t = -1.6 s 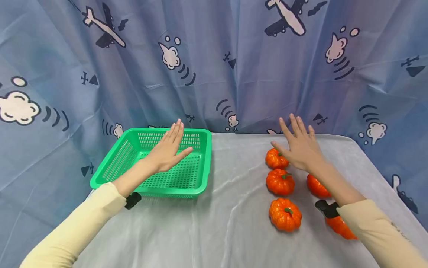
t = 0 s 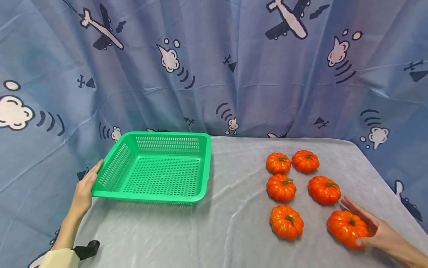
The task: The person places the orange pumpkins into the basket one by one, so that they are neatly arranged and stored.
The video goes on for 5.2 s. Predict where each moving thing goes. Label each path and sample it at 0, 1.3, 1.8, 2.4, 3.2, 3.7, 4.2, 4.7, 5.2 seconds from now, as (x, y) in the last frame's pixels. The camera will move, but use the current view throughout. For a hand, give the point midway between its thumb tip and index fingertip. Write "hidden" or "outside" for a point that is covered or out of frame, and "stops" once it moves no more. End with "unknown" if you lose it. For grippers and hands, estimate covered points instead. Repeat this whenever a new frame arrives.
orange pumpkin: (348, 229) (346, 228) (357, 219) (337, 169) (256, 124) (234, 119) (215, 118) (203, 117) (192, 115)
right hand: (349, 212) (347, 224) (359, 214) (342, 167) (262, 121) (241, 117) (222, 116) (210, 114) (199, 113)

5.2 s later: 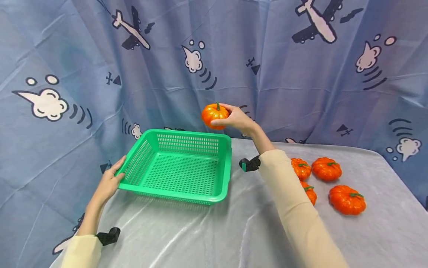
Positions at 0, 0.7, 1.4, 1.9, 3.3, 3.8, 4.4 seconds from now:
orange pumpkin: (215, 116) (184, 120) (162, 132) (166, 149) (172, 158) (167, 157) (160, 156)
right hand: (220, 114) (188, 117) (167, 131) (171, 149) (180, 155) (176, 159) (168, 160)

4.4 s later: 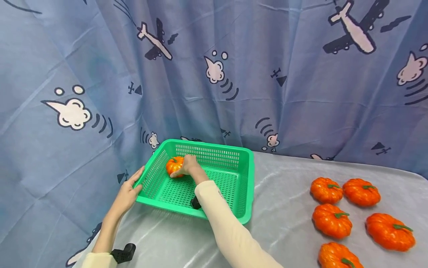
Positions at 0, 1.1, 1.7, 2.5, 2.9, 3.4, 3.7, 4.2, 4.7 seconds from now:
right hand: (184, 171) (188, 166) (199, 164) (313, 195) (395, 225) outside outside (411, 234) (393, 225)

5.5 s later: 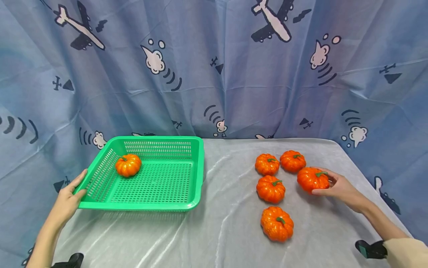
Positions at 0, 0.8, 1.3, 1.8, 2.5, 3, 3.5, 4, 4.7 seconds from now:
orange pumpkin: (313, 180) (276, 145) (235, 129) (208, 125) (169, 114) (144, 123) (140, 144) (141, 156) (150, 161)
right hand: (319, 178) (282, 144) (241, 128) (216, 124) (176, 114) (152, 123) (147, 144) (149, 154) (157, 159)

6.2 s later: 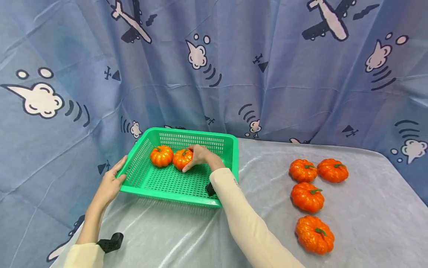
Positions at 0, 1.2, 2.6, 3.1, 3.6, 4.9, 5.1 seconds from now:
orange pumpkin: (315, 234) (315, 234) (315, 234) (315, 234) (315, 234) (290, 185) (274, 167)
right hand: (192, 158) (192, 156) (273, 178) (336, 204) (337, 229) (300, 183) (283, 166)

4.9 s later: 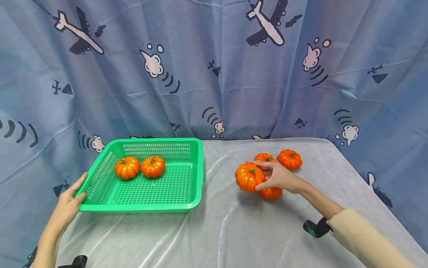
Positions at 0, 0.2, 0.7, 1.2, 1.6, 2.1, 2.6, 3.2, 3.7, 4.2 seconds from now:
orange pumpkin: (250, 177) (234, 162) (196, 145) (179, 151) (176, 162) (175, 169) stops
right hand: (258, 174) (242, 160) (204, 143) (188, 149) (183, 161) (181, 168) (188, 172) (187, 171) (187, 166) (219, 152)

